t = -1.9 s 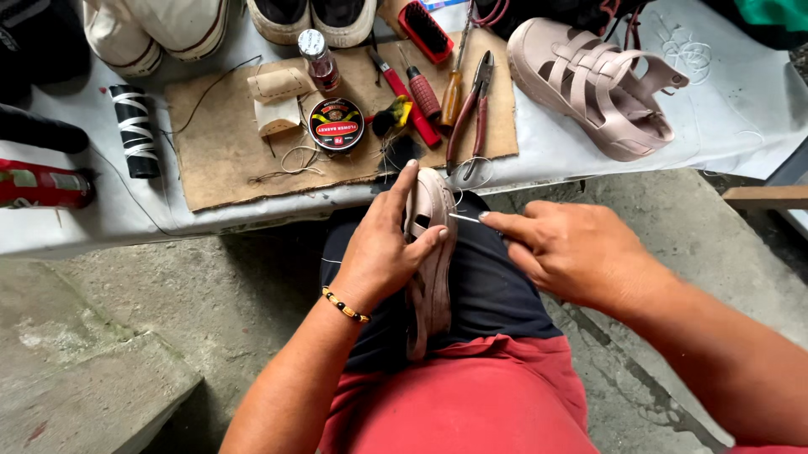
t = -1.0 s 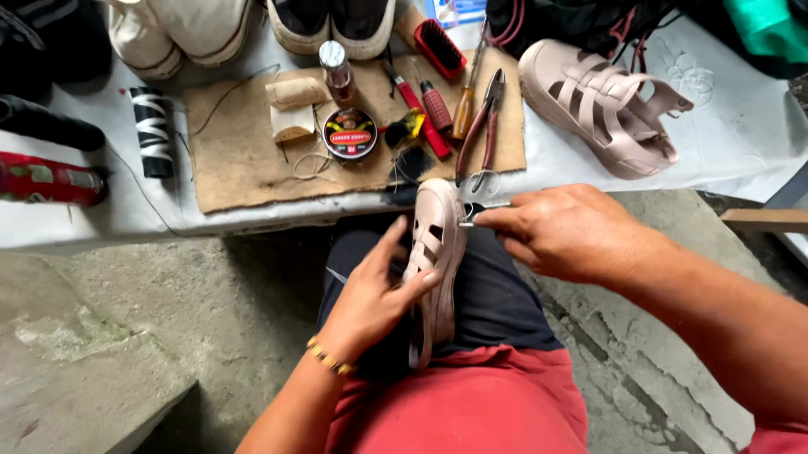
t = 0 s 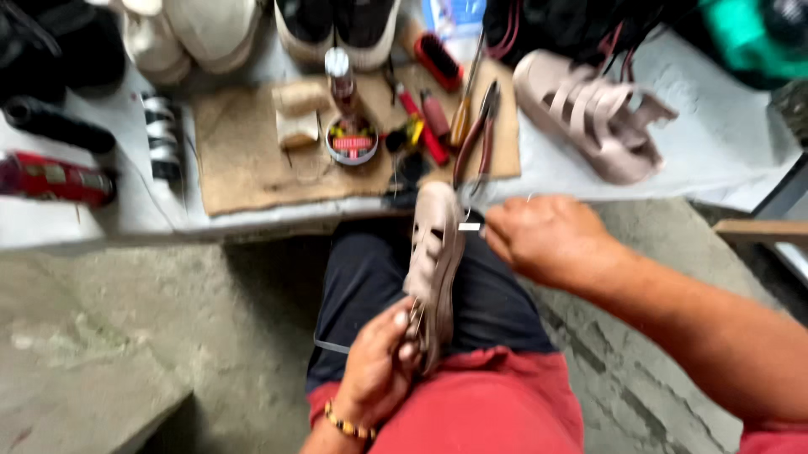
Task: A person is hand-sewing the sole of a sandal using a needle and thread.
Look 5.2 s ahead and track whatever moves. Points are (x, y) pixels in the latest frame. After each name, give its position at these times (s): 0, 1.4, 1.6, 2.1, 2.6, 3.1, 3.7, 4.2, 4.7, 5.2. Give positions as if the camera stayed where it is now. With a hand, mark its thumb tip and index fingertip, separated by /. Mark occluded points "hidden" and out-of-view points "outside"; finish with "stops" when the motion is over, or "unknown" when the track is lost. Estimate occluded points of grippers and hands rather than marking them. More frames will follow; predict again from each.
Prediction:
wooden-handled stitching awl: (500, 228) (490, 207) (492, 210) (490, 239) (484, 239) (479, 234) (486, 222) (490, 223) (645, 220) (460, 229)
white sewing thread: (470, 212) (334, 334) (336, 334) (465, 220) (467, 222) (444, 221) (452, 218) (454, 221) (525, 186) (444, 210)
left hand: (406, 316)/(416, 297) (435, 295)/(436, 255) (433, 288)/(434, 259) (437, 275)/(438, 278) (421, 294)/(421, 295) (316, 327)/(327, 314) (397, 304)/(393, 267) (390, 306)/(394, 266) (379, 315)/(393, 267) (391, 311)/(388, 283)
right hand: (484, 235)/(505, 230) (472, 223)/(497, 219) (460, 232)/(486, 223) (457, 255)/(471, 245) (448, 250)/(474, 245) (456, 244)/(459, 233) (479, 223)/(464, 214) (489, 227)/(474, 217) (671, 207)/(676, 133) (427, 243)/(442, 215)

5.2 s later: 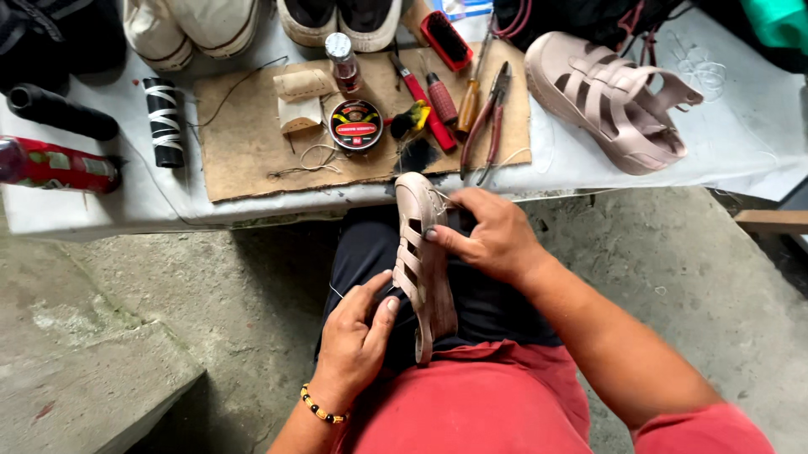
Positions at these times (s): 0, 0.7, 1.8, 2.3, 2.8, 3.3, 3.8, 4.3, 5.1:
pale pink sandal: (422, 262) (422, 261) (432, 259) (434, 260) (438, 258) (434, 258) (433, 260) (431, 263) (439, 266)
wooden-handled stitching awl: (466, 219) (466, 220) (502, 245) (501, 235) (497, 223) (498, 220) (500, 216) (500, 218) (495, 201)
white sewing thread: (447, 202) (445, 208) (461, 197) (461, 197) (461, 197) (461, 197) (386, 323) (331, 335) (340, 323)
left hand: (393, 303)/(391, 274) (358, 311)/(338, 344) (446, 237)/(408, 169) (450, 233)/(409, 164) (451, 233)/(413, 168) (412, 281)/(400, 238) (364, 339)/(353, 369) (414, 279)/(418, 258) (444, 285)/(450, 252)
right hand: (431, 234)/(447, 204) (438, 228)/(456, 225) (505, 253)/(487, 230) (511, 250)/(490, 228) (500, 239)/(487, 226) (498, 232)/(483, 218) (501, 231)/(495, 217) (480, 225)/(509, 228) (481, 215)/(502, 208)

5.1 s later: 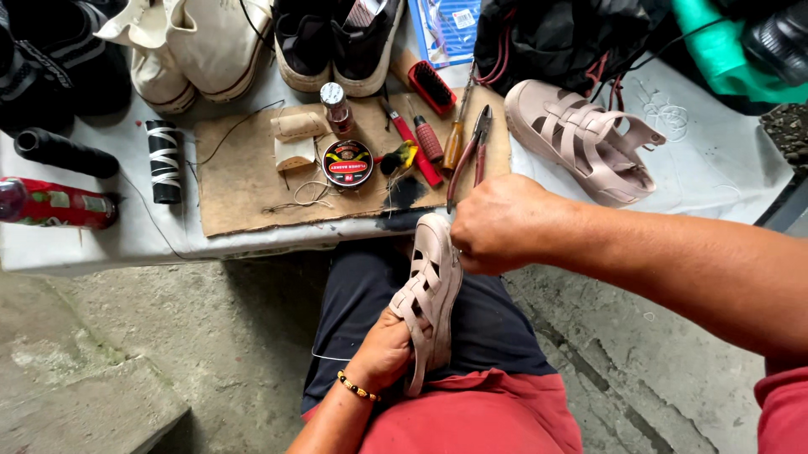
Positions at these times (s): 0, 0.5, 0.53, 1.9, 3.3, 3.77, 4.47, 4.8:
wooden-handled stitching awl: (480, 236) (500, 238) (503, 239) (491, 257) (682, 263) (467, 261) (465, 262) (477, 254)
white sewing thread: (331, 358) (454, 253) (456, 254) (460, 252) (542, 232) (456, 249) (451, 257) (458, 250)
left hand: (434, 317)/(440, 284) (420, 297)/(426, 299) (421, 295)/(427, 297) (373, 338)/(370, 303) (399, 340)/(393, 313) (390, 345)/(391, 335) (389, 347)/(371, 376) (408, 349)/(403, 322)
right hand: (467, 250)/(487, 242) (450, 255)/(486, 248) (452, 255)/(491, 249) (486, 262)/(475, 250) (731, 237)/(756, 181) (446, 273)/(462, 253) (442, 268)/(467, 272) (454, 262)/(463, 240)

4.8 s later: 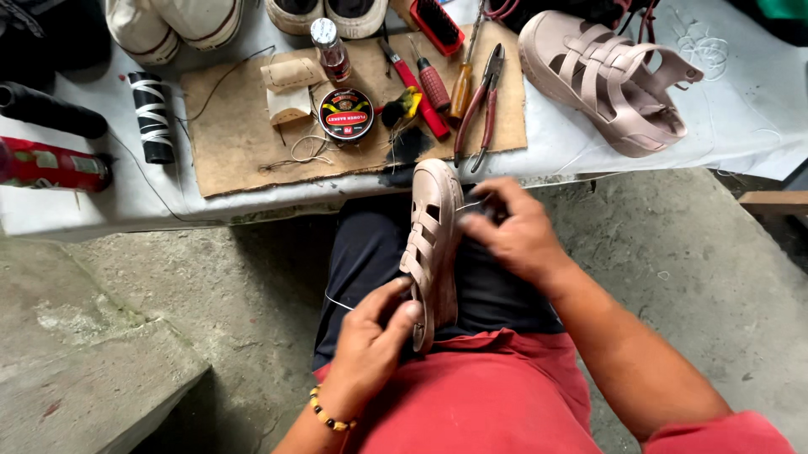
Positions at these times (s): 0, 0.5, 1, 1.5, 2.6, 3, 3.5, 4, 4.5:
wooden-handled stitching awl: (487, 211) (506, 247) (511, 244) (509, 223) (498, 215) (500, 214) (496, 213) (483, 206) (499, 192)
white sewing thread: (467, 206) (473, 199) (473, 199) (473, 199) (380, 299) (376, 310) (340, 309) (340, 304) (450, 211)
left hand: (415, 308)/(410, 281) (443, 283)/(441, 283) (447, 291)/(449, 276) (446, 288)/(459, 252) (368, 331)/(349, 307) (324, 370)/(335, 361) (423, 276)/(427, 251) (435, 261)/(438, 238) (424, 255)/(429, 245)
right hand: (463, 219)/(472, 196) (507, 254)/(486, 219) (513, 253)/(494, 230) (524, 231)/(494, 216) (505, 229)/(477, 211) (500, 230)/(478, 210) (474, 222)/(499, 220) (459, 217)/(497, 209) (457, 222)/(478, 209)

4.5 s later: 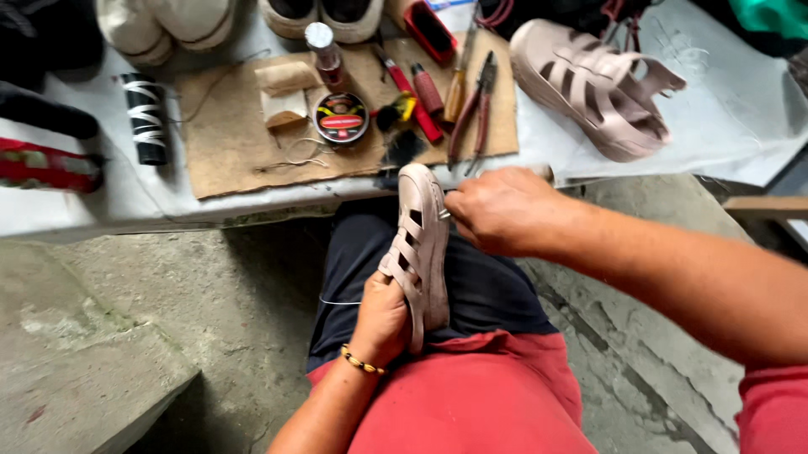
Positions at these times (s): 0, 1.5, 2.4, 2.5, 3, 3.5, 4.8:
wooden-handled stitching awl: (492, 195) (493, 218) (499, 226) (519, 230) (592, 231) (471, 226) (497, 252)
white sewing thread: (444, 214) (458, 209) (464, 218) (470, 214) (464, 207) (455, 220) (464, 205)
left hand: (419, 258)/(423, 248) (367, 303)/(363, 268) (390, 297)/(397, 258) (382, 302)/(397, 259) (385, 300)/(383, 271) (365, 301)/(344, 331) (437, 297)/(437, 300)
right hand: (451, 224)/(472, 212) (488, 227)/(475, 210) (502, 233)/(485, 231) (526, 230)/(510, 222) (612, 195)/(588, 213) (437, 234)/(465, 233) (501, 262)/(480, 234)

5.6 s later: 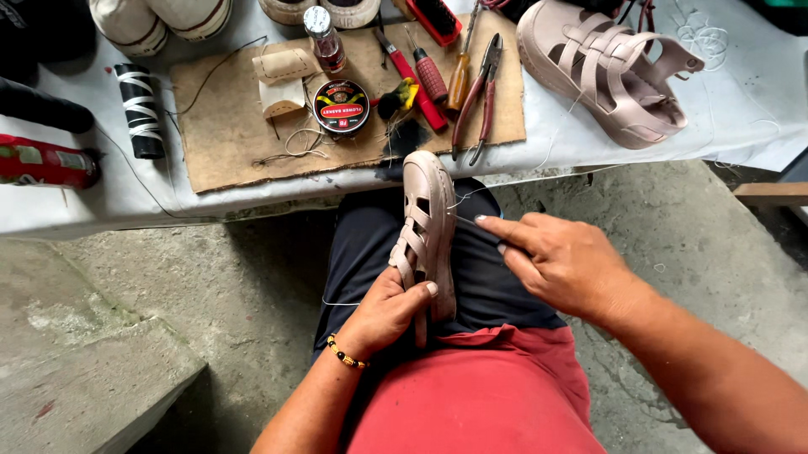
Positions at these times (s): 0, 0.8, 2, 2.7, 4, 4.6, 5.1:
wooden-handled stitching awl: (500, 240) (488, 213) (491, 186) (497, 192) (491, 235) (520, 203) (516, 192)
white sewing thread: (465, 197) (465, 197) (340, 305) (342, 303) (341, 304) (359, 301) (343, 306)
left hand: (440, 290)/(440, 289) (439, 299)/(446, 294) (416, 259)/(418, 234) (420, 266)/(429, 253) (415, 256)/(423, 247) (315, 350)/(319, 348) (425, 278)/(432, 258)
right hand: (504, 249)/(483, 225) (487, 227)/(467, 215) (460, 205)/(486, 218) (450, 217)/(483, 211) (453, 228)/(465, 235) (471, 216)/(490, 220) (461, 213)/(489, 215)

